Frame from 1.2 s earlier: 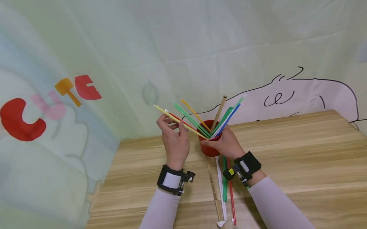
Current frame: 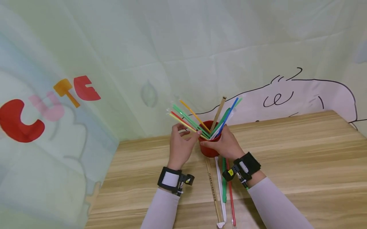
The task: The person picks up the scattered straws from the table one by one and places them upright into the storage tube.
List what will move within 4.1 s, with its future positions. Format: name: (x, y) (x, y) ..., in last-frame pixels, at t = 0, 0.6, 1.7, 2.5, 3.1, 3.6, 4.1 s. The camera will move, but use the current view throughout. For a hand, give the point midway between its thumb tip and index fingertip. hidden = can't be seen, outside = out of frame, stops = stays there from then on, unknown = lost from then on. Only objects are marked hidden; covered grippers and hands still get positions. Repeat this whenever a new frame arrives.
red straw in clear wrapper: (231, 193) (231, 193) (231, 193) (231, 193) (232, 186) (233, 184) (236, 167)
left hand: (186, 127) (203, 132) stops
right hand: (199, 132) (202, 133) (211, 136) (220, 159) (218, 164) (219, 161) (228, 148)

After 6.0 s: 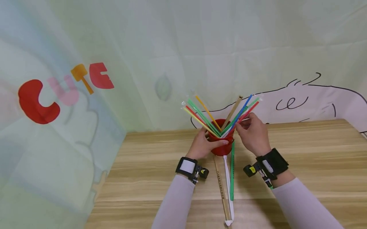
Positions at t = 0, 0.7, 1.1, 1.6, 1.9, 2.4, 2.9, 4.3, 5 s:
brown paper-wrapped straw: (221, 190) (221, 190) (221, 190) (221, 190) (221, 190) (221, 190) (223, 191) (180, 133) (195, 118)
left hand: (214, 132) (213, 132) (210, 134) (210, 134) (211, 133) (201, 141) (212, 166) (162, 117) (177, 105)
right hand: (231, 121) (220, 131) (212, 131) stops

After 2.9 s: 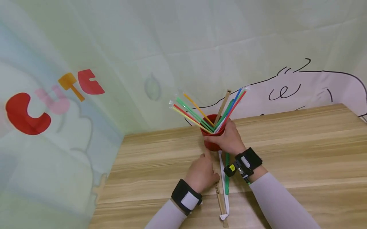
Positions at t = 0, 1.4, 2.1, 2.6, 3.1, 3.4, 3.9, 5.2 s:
brown paper-wrapped straw: (217, 187) (168, 132) (183, 116) (193, 120) (196, 121) stops
left hand: (206, 162) (150, 118) (164, 105) (181, 115) (190, 122) (200, 126) (210, 125) (208, 127)
right hand: (203, 126) (203, 127) (202, 127) (202, 127) (204, 127) (204, 127) (205, 128) (219, 141)

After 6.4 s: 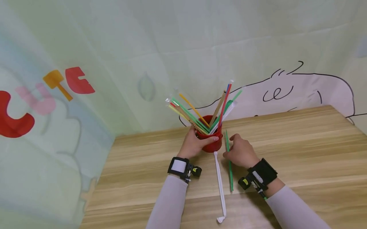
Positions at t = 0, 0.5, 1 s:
green paper-wrapped straw: (229, 161) (233, 151) (237, 138)
right hand: (219, 146) (224, 137) (231, 127)

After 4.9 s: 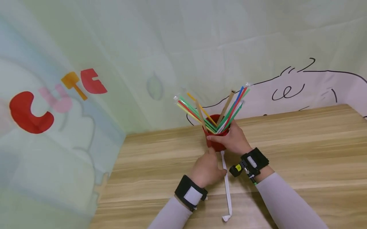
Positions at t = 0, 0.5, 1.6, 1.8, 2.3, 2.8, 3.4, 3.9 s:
white paper-wrapped straw: (227, 184) (222, 185) (178, 130) (178, 118) (195, 114) (202, 124) stops
left hand: (212, 159) (214, 165) (166, 122) (165, 112) (183, 109) (196, 123) (198, 126) (212, 127)

